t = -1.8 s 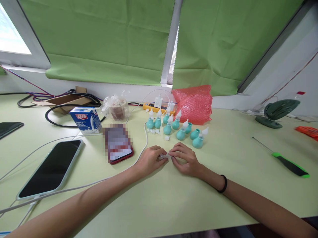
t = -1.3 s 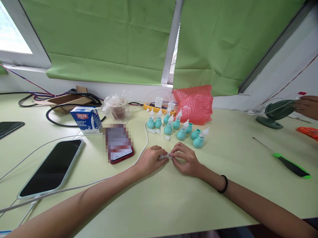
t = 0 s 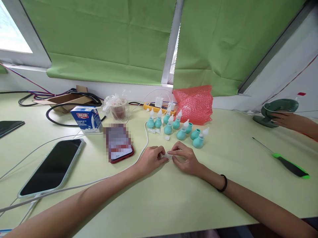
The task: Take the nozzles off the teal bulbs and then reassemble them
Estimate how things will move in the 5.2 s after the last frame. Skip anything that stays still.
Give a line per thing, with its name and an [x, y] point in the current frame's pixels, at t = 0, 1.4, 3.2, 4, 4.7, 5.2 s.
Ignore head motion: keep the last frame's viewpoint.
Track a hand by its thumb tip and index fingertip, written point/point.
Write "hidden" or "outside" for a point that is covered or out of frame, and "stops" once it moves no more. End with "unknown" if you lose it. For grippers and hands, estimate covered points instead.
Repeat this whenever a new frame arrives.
teal bulb: [195, 134] [195, 134] [223, 116] [173, 152] [175, 151] [178, 153]
clear plastic nozzle base: [166, 156] [165, 156] [161, 142] [162, 145] [164, 146] [167, 149]
left hand: [167, 159]/[165, 157] [167, 159]/[166, 156] [162, 146]/[163, 140] [163, 148]/[166, 141] [163, 145]/[163, 149] [167, 148]/[166, 155]
right hand: [174, 156]/[167, 153] [173, 158]/[168, 159] [218, 120]/[222, 119] [174, 158]/[173, 149] [175, 157]/[173, 147] [173, 156]/[173, 150]

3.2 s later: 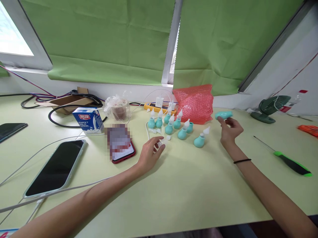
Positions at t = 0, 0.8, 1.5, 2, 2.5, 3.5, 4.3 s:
teal bulb: [224, 115] [174, 151] [176, 150] [179, 152] [180, 152] [180, 150] [182, 151]
clear plastic nozzle base: [161, 142] [163, 145] [165, 146] [168, 148] [169, 149] [171, 145] [178, 141]
left hand: [163, 145]/[164, 139] [164, 147]/[167, 141] [164, 144]/[164, 149] [168, 147]/[167, 154] [170, 148]/[170, 155] [167, 144]/[169, 146] [156, 155]/[161, 159]
right hand: [218, 118]/[223, 118] [175, 157]/[173, 149] [176, 156]/[174, 146] [174, 155]/[174, 149] [176, 145]/[173, 150] [177, 141]/[176, 151] [182, 145]/[181, 146]

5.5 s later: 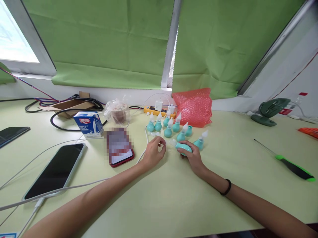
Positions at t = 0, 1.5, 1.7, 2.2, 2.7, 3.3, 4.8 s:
teal bulb: [184, 148] [180, 155] [180, 155] [180, 154] [159, 139] [147, 137] [148, 137]
clear plastic nozzle base: [173, 143] [170, 149] [170, 149] [170, 148] [159, 130] hidden [148, 129]
translucent white nozzle tip: [160, 144] [166, 146] [166, 146] [166, 146] [159, 124] hidden [149, 125]
left hand: [165, 146]/[166, 145] [166, 144]/[167, 145] [166, 145]/[167, 146] [167, 143]/[167, 145] [163, 128]/[160, 130] [151, 124]/[149, 128] [159, 135]/[164, 135]
right hand: [178, 148]/[179, 145] [174, 155]/[172, 148] [174, 155]/[171, 148] [172, 154]/[171, 147] [171, 155]/[170, 146] [173, 154]/[168, 155] [175, 154]/[173, 155]

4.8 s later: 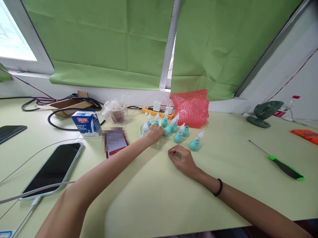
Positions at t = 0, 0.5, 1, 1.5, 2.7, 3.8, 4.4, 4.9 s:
clear plastic nozzle base: hidden hidden [168, 145] [159, 160] [159, 166] stops
left hand: [157, 135]/[161, 135] [164, 136]/[164, 133] [165, 149]/[171, 144] [155, 156]/[161, 155] [163, 170]/[165, 165] stops
right hand: [172, 154]/[169, 155] [171, 154]/[169, 155] [174, 153]/[173, 153] [167, 160]/[164, 158] [166, 165]/[163, 164] [167, 169]/[162, 169] [165, 169]/[161, 166] [165, 169]/[162, 166]

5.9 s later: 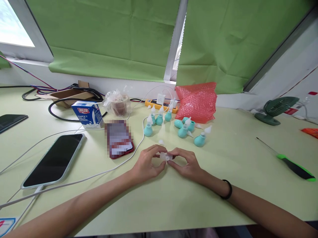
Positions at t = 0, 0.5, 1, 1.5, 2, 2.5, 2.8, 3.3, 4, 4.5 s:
teal bulb: [191, 127] [191, 127] [191, 127] [191, 127] [191, 127] [183, 145] [176, 165] [174, 162] [171, 174] [174, 176]
clear plastic nozzle base: [165, 157] [164, 161] [165, 157] [163, 158] [161, 154] [159, 148] [159, 145] [158, 162] [163, 171] [165, 171]
left hand: [166, 162]/[169, 154] [170, 166]/[170, 157] [170, 163]/[171, 153] [170, 161]/[169, 156] [167, 161]/[166, 153] [164, 152]/[164, 148] [162, 149]/[161, 152] [157, 146]/[151, 166] [162, 157]/[154, 171] [162, 156]/[163, 168]
right hand: [170, 163]/[168, 156] [170, 166]/[170, 163] [170, 162]/[169, 158] [169, 164]/[167, 157] [198, 120]/[194, 113] unknown

